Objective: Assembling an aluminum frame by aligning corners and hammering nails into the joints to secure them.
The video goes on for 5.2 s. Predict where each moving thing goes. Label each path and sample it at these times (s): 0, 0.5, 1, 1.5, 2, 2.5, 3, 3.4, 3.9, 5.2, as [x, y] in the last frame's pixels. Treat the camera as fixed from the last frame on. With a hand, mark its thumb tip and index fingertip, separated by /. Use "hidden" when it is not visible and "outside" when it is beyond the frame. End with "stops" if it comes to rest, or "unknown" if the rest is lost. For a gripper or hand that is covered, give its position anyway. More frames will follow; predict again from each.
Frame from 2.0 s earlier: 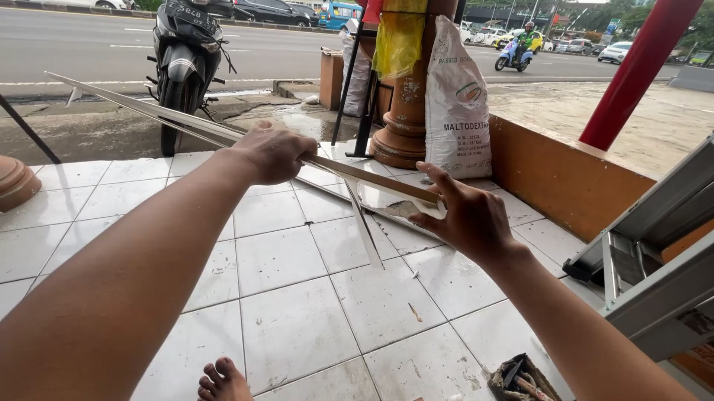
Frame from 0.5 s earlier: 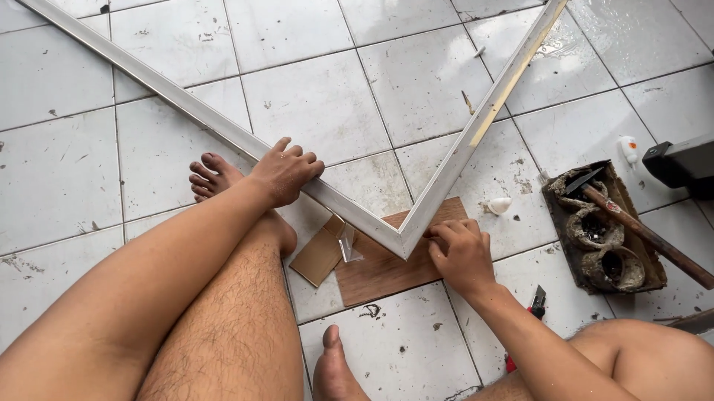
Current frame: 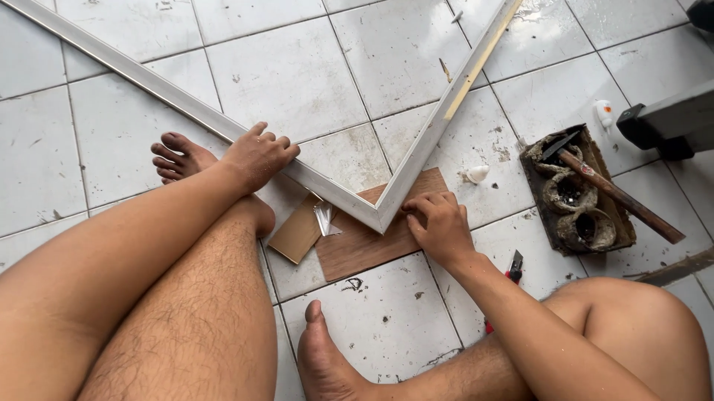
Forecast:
left hand: [264, 161]/[286, 150] [260, 169]/[282, 154] [287, 207]/[312, 157] [313, 206]/[330, 182] [312, 201]/[326, 178] [311, 199]/[326, 179] [309, 202]/[325, 181] [338, 186]/[331, 182] [453, 263]/[454, 246] [380, 205]/[379, 205]
right hand: [410, 216]/[407, 206] [410, 216]/[405, 208] [407, 198]/[416, 213] [401, 219]/[404, 196] [400, 233]/[406, 217] [318, 282]/[300, 266] [421, 219]/[419, 209] [550, 115]/[561, 159] [593, 177]/[593, 166] [568, 182]/[567, 184]

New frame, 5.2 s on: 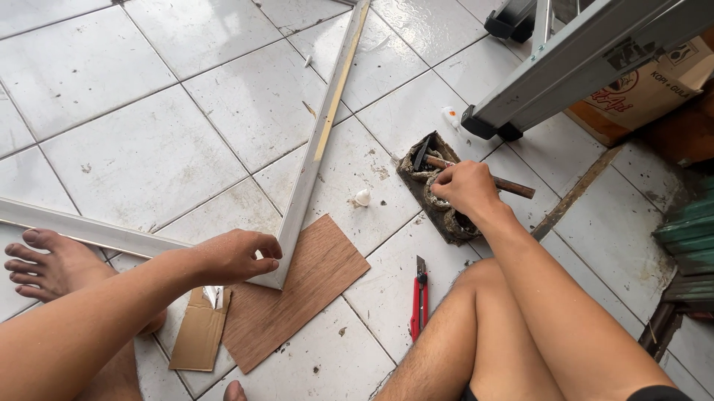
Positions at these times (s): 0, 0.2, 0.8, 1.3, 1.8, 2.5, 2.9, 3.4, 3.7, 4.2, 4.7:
silver rectangular frame: [283, 254] [283, 254] [283, 254] [283, 254] [283, 254] [283, 254] [283, 254] [262, 273] [266, 275] [264, 275] [273, 273]
bunch of small nails: [433, 189] [390, 212] [370, 221] [370, 221] [373, 231] [366, 231] stops
small metal nail: hidden hidden hidden hidden hidden [341, 243] [264, 246] [260, 266] [265, 266] [266, 269] [258, 271]
left hand: [273, 262]/[276, 259] [274, 263]/[277, 260] [277, 263]/[281, 260] [276, 260]/[281, 257] [273, 268]/[275, 265] [75, 348]/[63, 340] [271, 326]/[255, 295] [285, 322]/[266, 285] stops
right hand: [437, 186]/[438, 187] [395, 211]/[392, 208] [448, 193]/[444, 186] [444, 190]/[446, 188] [386, 230]/[382, 227] [349, 251]/[351, 248] [269, 254]/[264, 243] [265, 267]/[260, 267] [271, 268]/[270, 264] [269, 270]/[270, 266] [265, 264]/[263, 256]

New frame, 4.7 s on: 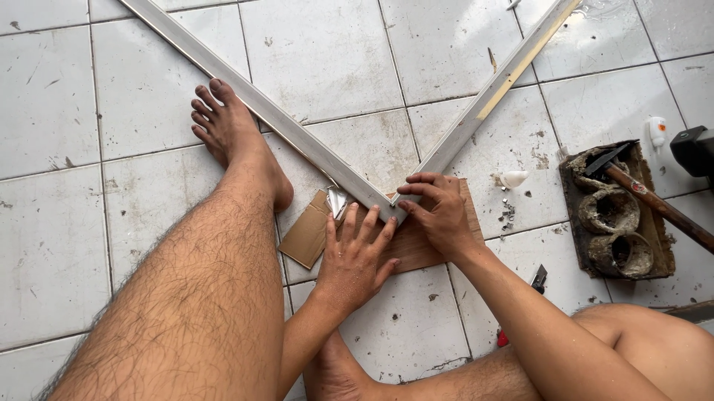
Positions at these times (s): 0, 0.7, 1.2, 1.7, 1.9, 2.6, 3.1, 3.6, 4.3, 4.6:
wooden-handled hammer: [654, 202] [660, 218] [669, 145] [423, 201] [415, 203] [411, 205] [411, 200] [404, 208] [403, 206] [408, 200]
right hand: [398, 200]/[398, 192] [604, 175]/[614, 165] [666, 151]/[674, 144] [420, 210]/[417, 196] [415, 209]/[408, 189] [413, 212]/[404, 186] [412, 208]/[404, 183] [402, 217]/[396, 194] [402, 213]/[396, 192] [406, 210]/[401, 192]

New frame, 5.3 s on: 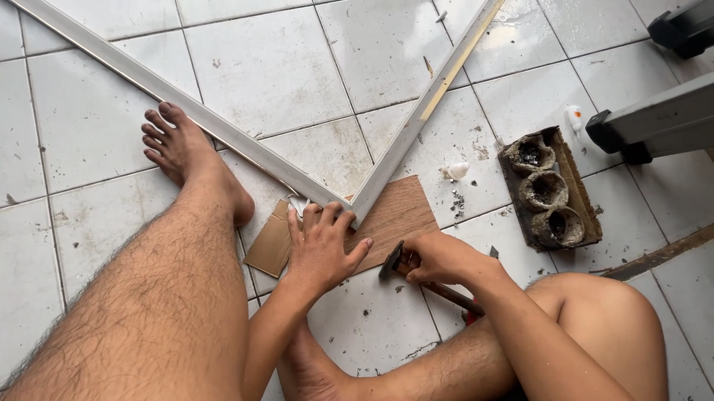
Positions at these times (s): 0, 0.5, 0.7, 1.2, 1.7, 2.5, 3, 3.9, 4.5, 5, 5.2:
wooden-handled hammer: [430, 284] [431, 279] [431, 279] [431, 279] [431, 279] [431, 279] [416, 270] [378, 208] [374, 212] [372, 214] [375, 208]
small metal nail: hidden hidden [459, 202] [388, 183] [361, 201] [358, 209] [358, 209] [358, 209] hidden hidden hidden
left hand: [367, 241]/[350, 221] [371, 240]/[356, 238] [372, 246]/[360, 226] [369, 244]/[356, 219] [368, 246]/[359, 221] stops
right hand: [415, 282]/[410, 265] [471, 207]/[464, 200] [466, 207]/[460, 203] [389, 189]/[391, 176] [367, 208]/[354, 191] [373, 197]/[371, 166] [414, 284]/[426, 260] [381, 216]/[369, 193] [377, 219]/[369, 201] [377, 222]/[371, 208] [380, 218]/[377, 204]

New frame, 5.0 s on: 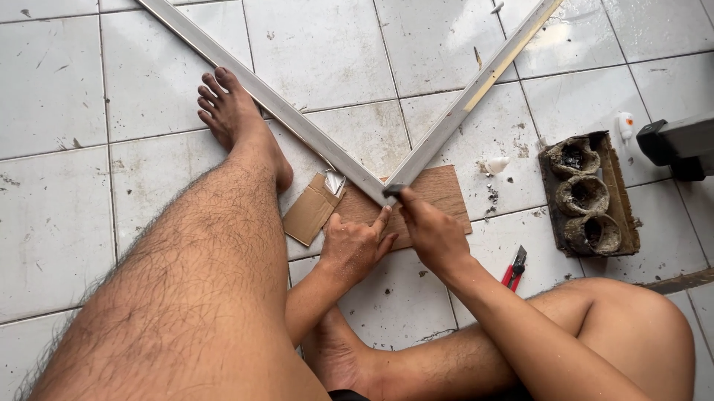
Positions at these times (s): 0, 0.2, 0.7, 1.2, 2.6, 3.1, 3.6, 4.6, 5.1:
silver rectangular frame: [384, 197] [386, 195] [389, 194] [385, 202] [385, 202] [385, 202] [385, 202] [391, 175] [387, 183]
wooden-handled hammer: [403, 199] [407, 194] [430, 206] [460, 266] stops
left hand: [390, 237]/[387, 210] [392, 236]/[387, 210] [390, 241]/[388, 209] [273, 175]/[214, 99] [437, 162]/[465, 124] [419, 131]/[432, 110] [312, 120]/[306, 129] [247, 87]/[209, 89] [247, 88]/[218, 96]
right hand: [406, 208]/[401, 195] [410, 205]/[407, 191] [421, 225]/[429, 223] [443, 257]/[429, 237] unknown

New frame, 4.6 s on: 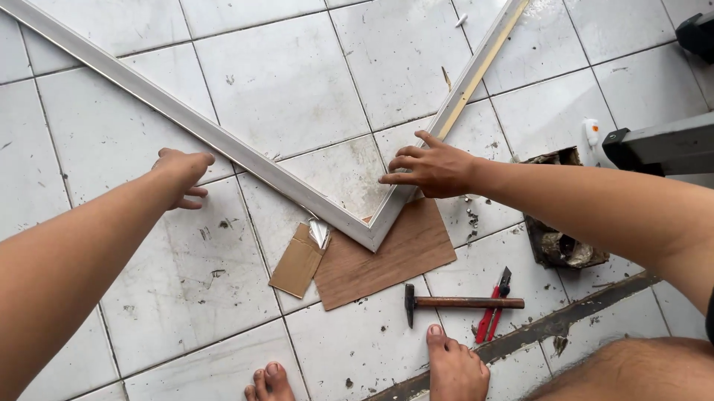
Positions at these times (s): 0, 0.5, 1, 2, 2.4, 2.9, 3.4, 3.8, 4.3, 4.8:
silver rectangular frame: [371, 237] [369, 232] [370, 237] [341, 238] [288, 248] [291, 193] [268, 174] [280, 186] [285, 181] [269, 198]
left hand: [204, 153]/[164, 157] [205, 150]/[175, 160] [218, 133]/[194, 145] [114, 99]/[133, 116] [64, 109]/[86, 124] outside/[19, 162] outside outside outside outside
right hand: [427, 178]/[384, 175] [417, 179]/[381, 177] [421, 180]/[384, 175] [428, 169]/[374, 153] [402, 205]/[328, 170] [382, 47]/[389, 14] [434, 29]/[464, 8] [419, 3]/outside [415, 13]/[429, 9] outside

